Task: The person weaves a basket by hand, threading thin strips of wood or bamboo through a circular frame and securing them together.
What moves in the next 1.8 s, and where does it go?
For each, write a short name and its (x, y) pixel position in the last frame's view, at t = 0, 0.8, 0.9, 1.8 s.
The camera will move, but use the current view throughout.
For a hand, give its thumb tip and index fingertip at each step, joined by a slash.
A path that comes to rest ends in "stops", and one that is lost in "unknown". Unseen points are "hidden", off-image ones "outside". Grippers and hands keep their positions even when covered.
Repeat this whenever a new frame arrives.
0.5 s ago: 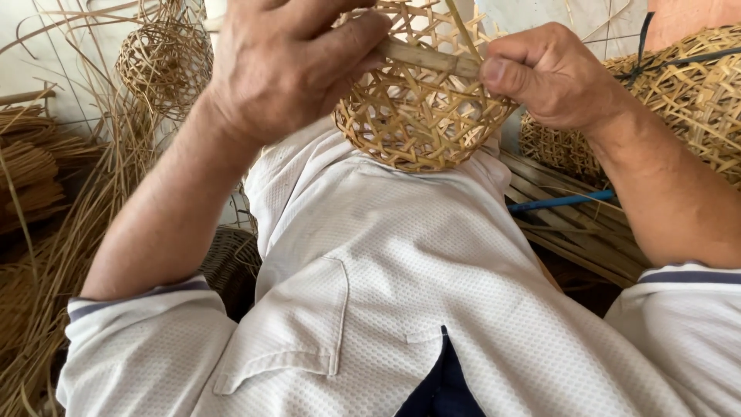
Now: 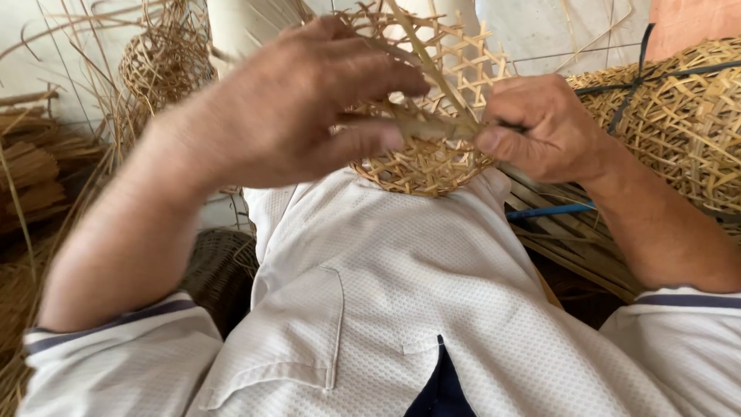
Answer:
open-weave bamboo basket: (428, 107) (422, 121) (424, 121) (417, 134)
thick curved bamboo rim strip: (419, 126) (413, 145) (413, 147) (350, 208)
left hand: (409, 147)/(420, 83) (383, 146)/(405, 150) (382, 149)/(401, 152) (364, 150)/(405, 160)
right hand: (486, 141)/(514, 151) (463, 151)/(479, 152) (463, 152)/(468, 147) (454, 202)/(478, 197)

